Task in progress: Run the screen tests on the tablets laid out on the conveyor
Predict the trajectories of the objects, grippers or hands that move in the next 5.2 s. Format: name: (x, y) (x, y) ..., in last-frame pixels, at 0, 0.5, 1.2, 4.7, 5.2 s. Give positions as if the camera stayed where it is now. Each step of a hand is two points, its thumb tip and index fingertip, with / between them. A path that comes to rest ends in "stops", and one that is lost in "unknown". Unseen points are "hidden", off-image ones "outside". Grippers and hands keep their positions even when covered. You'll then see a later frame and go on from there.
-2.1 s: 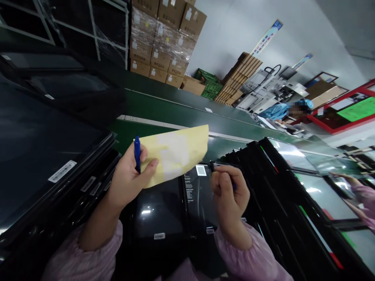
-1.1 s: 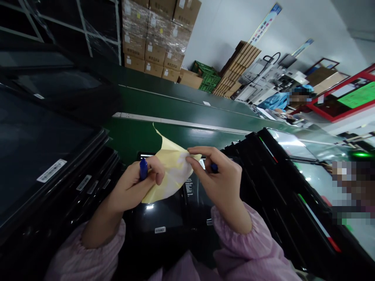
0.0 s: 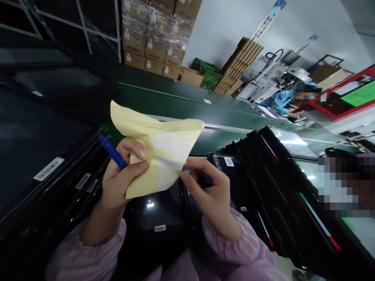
yellow label backing sheet: (159, 153) (166, 155) (168, 155) hidden (122, 79)
blue pen: (116, 156) (124, 161) (126, 158) hidden (110, 76)
left hand: (148, 160)/(135, 157) (154, 165)/(148, 160) (155, 164)/(148, 157) unknown
right hand: (180, 172)/(180, 169) (180, 175)/(182, 170) (188, 171)/(186, 172) (278, 195)/(275, 196) (246, 175)/(247, 183)

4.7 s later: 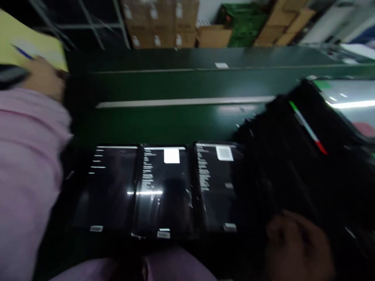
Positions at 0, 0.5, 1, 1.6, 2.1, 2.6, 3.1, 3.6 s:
yellow label backing sheet: hidden (19, 75) outside outside outside outside hidden hidden
blue pen: hidden (20, 74) (97, 102) (157, 227) (160, 255) (168, 244) (279, 193) (273, 190)
blue pen cap: hidden hidden (263, 214) (191, 234) hidden hidden hidden hidden
right hand: (283, 221)/(282, 220) (248, 175)/(255, 186) (255, 220)/(255, 195) (188, 245)/(175, 220) (193, 235)/(182, 229) (165, 244)/(162, 256) (253, 178)/(252, 183) (240, 175)/(247, 186)

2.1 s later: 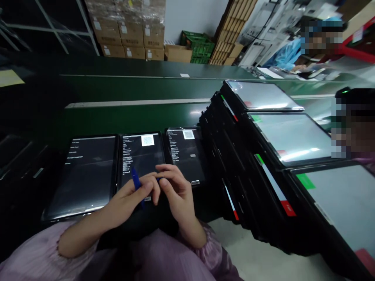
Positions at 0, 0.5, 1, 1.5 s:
blue pen: (138, 186) (145, 193) (218, 151) (216, 151)
left hand: (156, 176)/(153, 203) (150, 171)/(161, 179) (169, 223)/(179, 233) (173, 210)/(179, 226)
right hand: (162, 177)/(154, 176) (143, 193)/(142, 202) (204, 145)/(206, 151) (197, 148)/(203, 155)

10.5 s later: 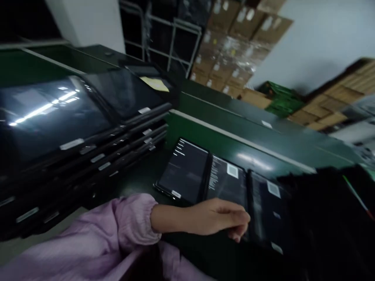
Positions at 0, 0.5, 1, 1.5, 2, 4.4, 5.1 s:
left hand: (261, 220)/(237, 233) (264, 266)/(252, 245) (218, 251)/(216, 253) (224, 227)/(214, 237) (211, 222)/(207, 233) (219, 220)/(213, 229) (220, 221)/(216, 229)

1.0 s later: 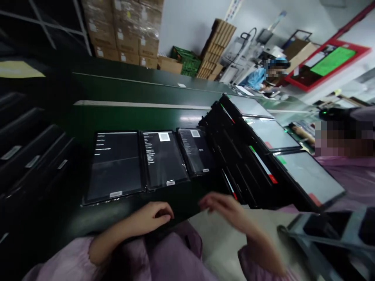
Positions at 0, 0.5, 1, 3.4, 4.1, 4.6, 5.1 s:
left hand: (172, 218)/(173, 219) (172, 195)/(171, 206) (164, 197)/(167, 207) (169, 191)/(170, 200) (170, 191)/(171, 199) (168, 192)/(170, 200) (169, 191)/(172, 201)
right hand: (209, 182)/(206, 186) (200, 131)/(196, 130) (209, 150)/(205, 157) (226, 160)/(217, 162) (225, 161)/(217, 159) (219, 159)/(211, 157) (202, 148)/(196, 145)

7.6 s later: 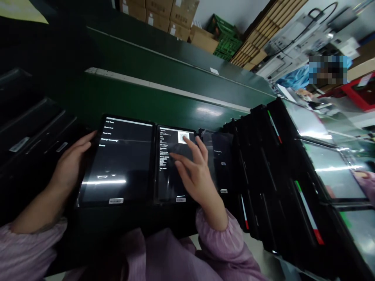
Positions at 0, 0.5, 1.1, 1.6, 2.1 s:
left hand: (94, 140)/(97, 130) (100, 121)/(106, 117) (106, 124)/(108, 112) (103, 122)/(106, 111) (106, 128)/(104, 110)
right hand: (177, 163)/(169, 155) (192, 163)/(184, 160) (180, 147)/(176, 140) (185, 146)/(179, 143) (177, 152)/(170, 148)

